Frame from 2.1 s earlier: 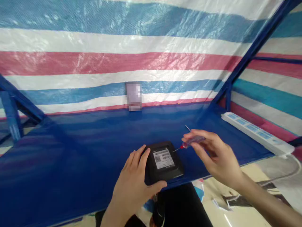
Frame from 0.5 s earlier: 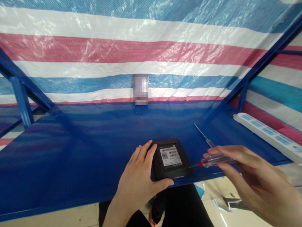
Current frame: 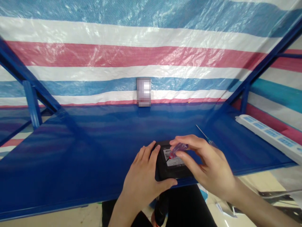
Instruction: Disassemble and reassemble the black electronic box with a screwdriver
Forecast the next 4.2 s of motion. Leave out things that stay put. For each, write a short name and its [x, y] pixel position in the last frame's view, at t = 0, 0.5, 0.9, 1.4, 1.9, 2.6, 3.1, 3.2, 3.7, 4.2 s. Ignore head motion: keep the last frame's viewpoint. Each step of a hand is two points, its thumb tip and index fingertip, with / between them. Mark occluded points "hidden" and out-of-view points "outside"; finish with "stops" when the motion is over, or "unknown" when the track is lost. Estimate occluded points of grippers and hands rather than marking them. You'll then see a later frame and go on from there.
small red-collared screwdriver: [176, 151] [173, 152] [169, 151] [169, 154] [192, 135] [184, 132] [186, 131] [186, 131] [185, 132] [189, 132]
right hand: [178, 152]/[173, 141] [174, 153]/[170, 146] [172, 152]/[165, 145] [173, 154]/[166, 148] [196, 134]/[197, 124] [186, 128]/[183, 125] [189, 126]/[182, 119] [187, 127]/[182, 121] [187, 129]/[182, 124] [189, 129]/[183, 120]

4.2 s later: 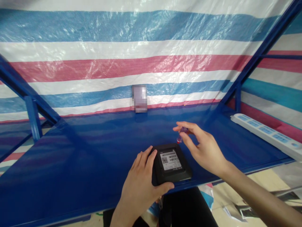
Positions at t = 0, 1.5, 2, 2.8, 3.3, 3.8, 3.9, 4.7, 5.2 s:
small red-collared screwdriver: [181, 136] [189, 133] stops
long blue-collared screwdriver: hidden [210, 141] [236, 149] [223, 162] [218, 157] [215, 154] [214, 152] [220, 148] [213, 144]
left hand: [166, 181]/[156, 152] [161, 176]/[155, 150] [162, 177]/[154, 150] [162, 177]/[155, 151] [162, 176]/[155, 152] [164, 179]/[156, 153] [163, 179]/[156, 153] [158, 181]/[154, 149] [157, 181]/[154, 149]
right hand: [181, 133]/[176, 124] [209, 145]/[211, 147] [241, 152]/[231, 149] [231, 163]/[222, 160] [220, 162]/[212, 167] [208, 151]/[214, 160] [209, 148]/[210, 155] [221, 148]/[215, 149] [213, 146]/[208, 147]

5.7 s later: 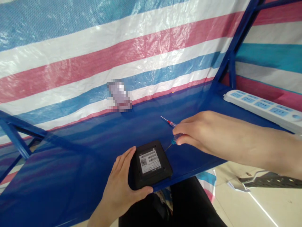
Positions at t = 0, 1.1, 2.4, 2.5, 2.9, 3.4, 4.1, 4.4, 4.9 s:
long blue-collared screwdriver: hidden [180, 147] [184, 141] [183, 142] [179, 139] [177, 144] [189, 135] [187, 137] [187, 137]

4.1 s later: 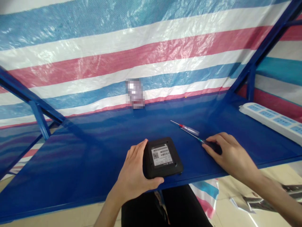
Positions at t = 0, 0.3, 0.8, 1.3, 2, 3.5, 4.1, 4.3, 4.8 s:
right hand: [204, 144]/[206, 142] [182, 171]/[175, 139] [175, 178]/[163, 135] [176, 184]/[163, 137] [178, 180]/[163, 135] [174, 183]/[163, 138] [176, 182]/[165, 137] [176, 178]/[166, 136] [175, 179]/[168, 138]

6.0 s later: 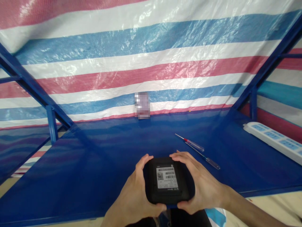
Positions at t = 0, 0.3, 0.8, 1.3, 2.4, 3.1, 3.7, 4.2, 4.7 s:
black box cover with white label: [168, 179] [167, 177] [166, 176] [166, 178] [165, 178] [170, 164] [178, 160] [176, 165] [176, 166]
black box shell with green circuit board: hidden hidden hidden hidden hidden [165, 192] [124, 168] [106, 169] [133, 169]
left hand: [158, 204]/[147, 156] [158, 201]/[149, 156] [160, 202]/[151, 160] [160, 202]/[148, 162] [151, 204]/[150, 158] [162, 206]/[147, 151] [114, 180]/[110, 147] [96, 180]/[96, 149] [118, 180]/[120, 148]
right hand: [183, 204]/[171, 159] [180, 201]/[170, 158] [177, 205]/[167, 154] [179, 206]/[167, 156] [178, 211]/[166, 152] [181, 186]/[172, 143] [187, 177]/[180, 140] [185, 185]/[178, 143] [187, 188]/[178, 145]

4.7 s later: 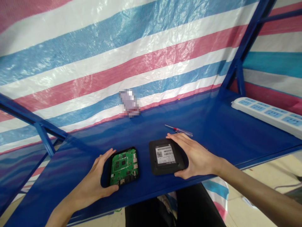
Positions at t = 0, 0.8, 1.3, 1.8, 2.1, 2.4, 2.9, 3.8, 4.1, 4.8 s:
black box cover with white label: [166, 156] [174, 154] [163, 144] [163, 148] [163, 149] [163, 148] [163, 147] [176, 180] [175, 179] [164, 150]
left hand: [114, 179]/[112, 150] [169, 173]/[174, 133] [175, 166]/[156, 123] [157, 166]/[157, 134] [156, 169]/[158, 142] [157, 168]/[157, 137] [156, 166]/[156, 136] [168, 205]/[152, 167] [170, 202]/[150, 166] [161, 165]/[152, 141]
right hand: [177, 174]/[166, 136] [178, 174]/[173, 128] [171, 172]/[162, 127] [173, 165]/[166, 128] [174, 165]/[164, 129] [174, 165]/[164, 130] [173, 164]/[164, 129] [199, 197]/[171, 152] [197, 195]/[172, 150] [177, 161]/[162, 133]

